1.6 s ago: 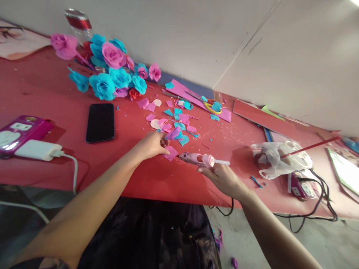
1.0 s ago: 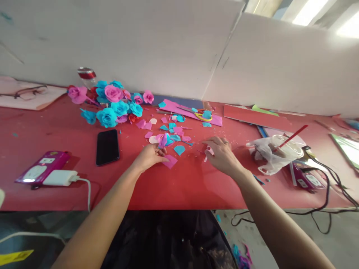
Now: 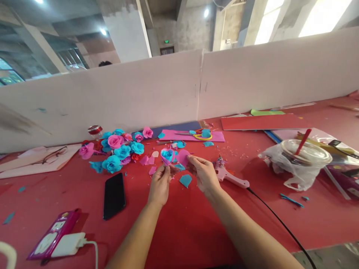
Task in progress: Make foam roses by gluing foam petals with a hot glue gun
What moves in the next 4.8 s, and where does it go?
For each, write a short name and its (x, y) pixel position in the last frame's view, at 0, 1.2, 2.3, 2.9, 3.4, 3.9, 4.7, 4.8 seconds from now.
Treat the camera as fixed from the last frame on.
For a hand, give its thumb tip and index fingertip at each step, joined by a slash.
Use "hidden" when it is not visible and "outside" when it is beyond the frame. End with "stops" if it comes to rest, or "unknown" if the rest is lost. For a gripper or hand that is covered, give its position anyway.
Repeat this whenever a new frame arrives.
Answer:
blue and pink foam rose: (167, 156) (169, 160) (169, 165) (168, 165) (170, 167) (172, 167) (168, 160) (168, 160)
left hand: (170, 165)/(173, 169) (176, 169)/(176, 169) (175, 169)/(174, 168) (172, 171)/(174, 171) (172, 172)/(175, 175) (174, 174)/(177, 175) (173, 169)/(174, 174) (173, 170)/(173, 176)
right hand: (188, 155)/(186, 157) (184, 159)/(178, 160) (179, 168)/(180, 162) (173, 172)/(178, 164) (171, 175)/(171, 168) (171, 174)/(172, 176) (175, 167)/(172, 169) (175, 168)/(173, 167)

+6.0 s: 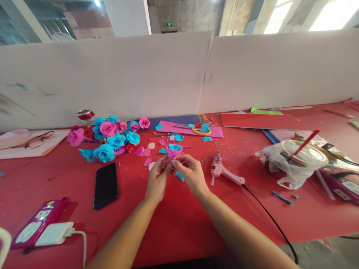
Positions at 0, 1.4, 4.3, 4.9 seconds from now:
pink hot glue gun: (222, 170) (177, 160) stops
blue and pink foam rose: (174, 152) (160, 150) stops
left hand: (172, 164)/(170, 157) (158, 160)/(162, 163) stops
right hand: (172, 160)/(172, 162) (176, 169)/(181, 171) (177, 171)/(181, 176) (178, 169)/(185, 179)

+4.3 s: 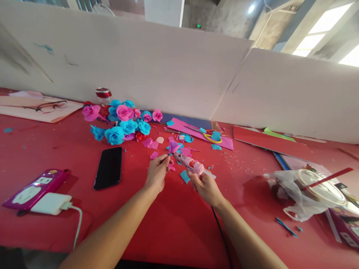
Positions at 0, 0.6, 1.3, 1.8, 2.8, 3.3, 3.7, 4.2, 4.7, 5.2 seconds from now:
pink hot glue gun: (191, 164) (193, 163) (194, 163) (223, 153) (197, 164) (195, 164) (195, 165) (196, 165) (208, 162) (212, 156)
blue and pink foam rose: (174, 147) (172, 146) (174, 146) (167, 144) (169, 143) (169, 143) (168, 143) (170, 143) (171, 146) (171, 157)
right hand: (188, 172)/(189, 178) (190, 171)/(193, 182) (190, 170)/(193, 179) (223, 160)/(210, 161) (192, 173)/(194, 174) (191, 172)/(191, 172) unknown

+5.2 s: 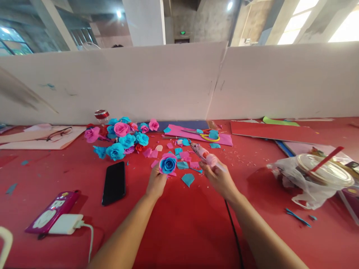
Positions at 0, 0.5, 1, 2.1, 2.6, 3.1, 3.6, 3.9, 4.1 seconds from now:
pink hot glue gun: (206, 156) (230, 168) stops
blue and pink foam rose: (168, 164) (172, 166) (171, 155) (152, 154) (148, 149) (174, 148) (175, 150) (177, 148) (179, 148)
blue foam petal: (188, 179) (188, 179) hidden (188, 178) (184, 168) (187, 159) (187, 157) stops
left hand: (172, 166)/(171, 167) (177, 172)/(173, 171) (180, 168)/(178, 164) (154, 156)/(152, 156) (156, 158)/(154, 160) (176, 161)/(175, 162) (179, 162)/(180, 163) (180, 161)/(178, 161) (183, 161)/(179, 160)
right hand: (201, 162)/(204, 167) (203, 169)/(199, 158) (177, 167)/(178, 161) (188, 179)/(190, 173) (181, 167)/(187, 166) (190, 159)/(189, 157) (192, 158)/(189, 155) (192, 159)/(188, 155) (190, 160)/(186, 156)

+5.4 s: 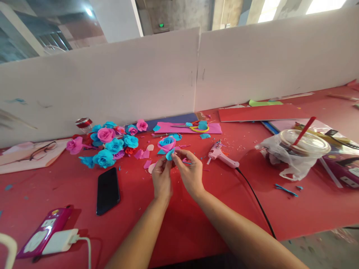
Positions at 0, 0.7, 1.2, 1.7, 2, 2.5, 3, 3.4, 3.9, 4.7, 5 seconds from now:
blue and pink foam rose: (167, 144) (167, 146) (168, 146) (170, 147) (172, 146) (173, 146) (168, 147) (161, 153) (162, 151) (167, 147) (165, 148)
left hand: (171, 158)/(172, 155) (172, 159)/(172, 156) (173, 159)/(173, 156) (173, 159)/(175, 156) (172, 160)/(175, 158) (174, 161)/(173, 161) (163, 158)/(171, 153) (161, 157)/(164, 158) (163, 156)/(165, 155) (172, 159)/(168, 159) (171, 160)/(168, 159)
right hand: (175, 155)/(175, 152) (174, 157)/(176, 160) (173, 158)/(175, 159) (172, 158)/(175, 154) (171, 157)/(171, 154) (174, 154)/(171, 157) (173, 155)/(170, 163) (170, 157)/(166, 165) (169, 160)/(171, 159) (173, 158)/(175, 158) (172, 160)/(172, 159)

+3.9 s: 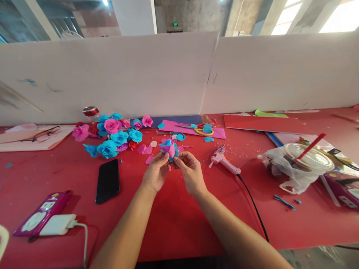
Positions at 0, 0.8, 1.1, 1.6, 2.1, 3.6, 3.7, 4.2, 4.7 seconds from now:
blue and pink foam rose: (169, 149) (173, 145) (171, 146) (169, 146) (169, 147) (174, 148) (174, 148) (176, 148) (177, 147)
left hand: (169, 153)/(171, 152) (177, 158)/(173, 157) (176, 159)/(173, 157) (173, 157)/(171, 157) (173, 160)/(169, 161) (173, 159)/(169, 160) (174, 160)/(169, 159) (174, 161)/(171, 160) (175, 157)/(174, 157)
right hand: (175, 158)/(176, 158) (179, 157)/(180, 156) (177, 158)/(177, 157) (178, 158)/(177, 157) (181, 155)/(180, 155) (180, 157)/(177, 156) (180, 157)/(176, 156) (178, 157)/(182, 152) (178, 157)/(185, 150)

